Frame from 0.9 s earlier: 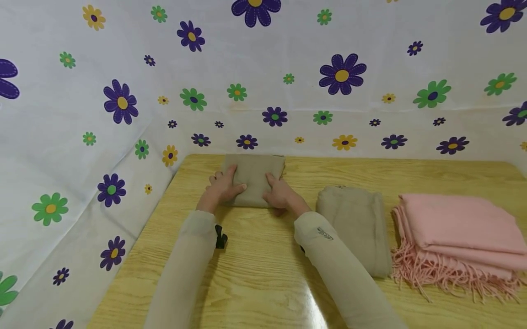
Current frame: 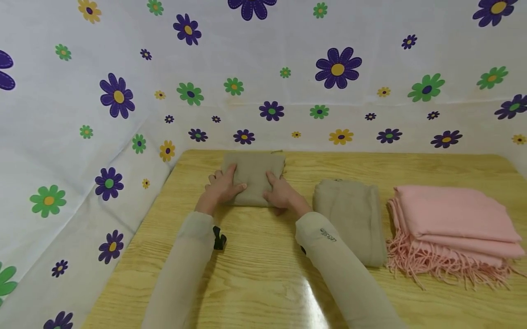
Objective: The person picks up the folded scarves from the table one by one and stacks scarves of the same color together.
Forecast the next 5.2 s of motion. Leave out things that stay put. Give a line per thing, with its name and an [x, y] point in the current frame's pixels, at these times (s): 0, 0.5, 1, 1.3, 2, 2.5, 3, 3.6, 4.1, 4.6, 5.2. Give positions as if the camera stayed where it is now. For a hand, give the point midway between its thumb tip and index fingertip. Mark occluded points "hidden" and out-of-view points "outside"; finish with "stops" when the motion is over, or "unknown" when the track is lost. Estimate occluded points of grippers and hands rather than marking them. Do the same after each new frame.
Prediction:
folded beige scarf: [253, 179] [254, 181] [256, 184] [257, 185] [258, 191] [259, 197] [261, 201] [262, 204] [262, 205] [260, 205] [256, 204]
right hand: [258, 180] [259, 182] [260, 184] [260, 186] [260, 193] [261, 199] [262, 204] [263, 208] [264, 208] [266, 200] [269, 196]

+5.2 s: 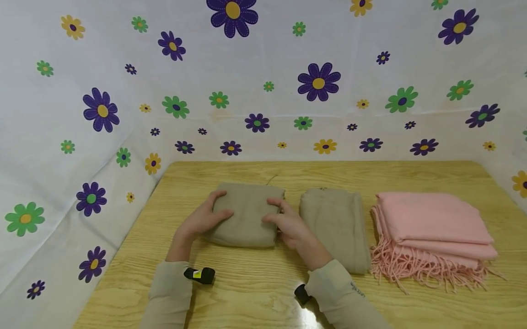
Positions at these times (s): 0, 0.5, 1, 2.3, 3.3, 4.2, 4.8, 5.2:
folded beige scarf: [244, 215] [244, 218] [245, 219] [253, 199] [284, 208] [315, 219] [315, 220] [319, 221]
left hand: [223, 197] [227, 198] [229, 200] [227, 185] [253, 193] [278, 204] [278, 204] [284, 207]
right hand: [256, 206] [250, 208] [249, 209] [260, 194] [292, 205] [325, 217] [333, 202] [333, 200]

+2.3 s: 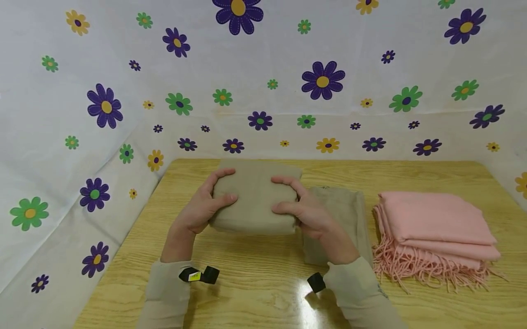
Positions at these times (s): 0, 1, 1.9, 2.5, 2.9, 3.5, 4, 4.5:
folded beige scarf: [255, 196] [286, 206] [318, 218] [318, 218] [322, 220] [326, 223] [329, 224] [333, 225]
left hand: [230, 182] [256, 191] [280, 202] [280, 202] [286, 205] [295, 208] [298, 210] [302, 210]
right hand: [263, 192] [295, 203] [327, 216] [336, 200] [336, 199] [333, 207] [335, 210] [338, 216]

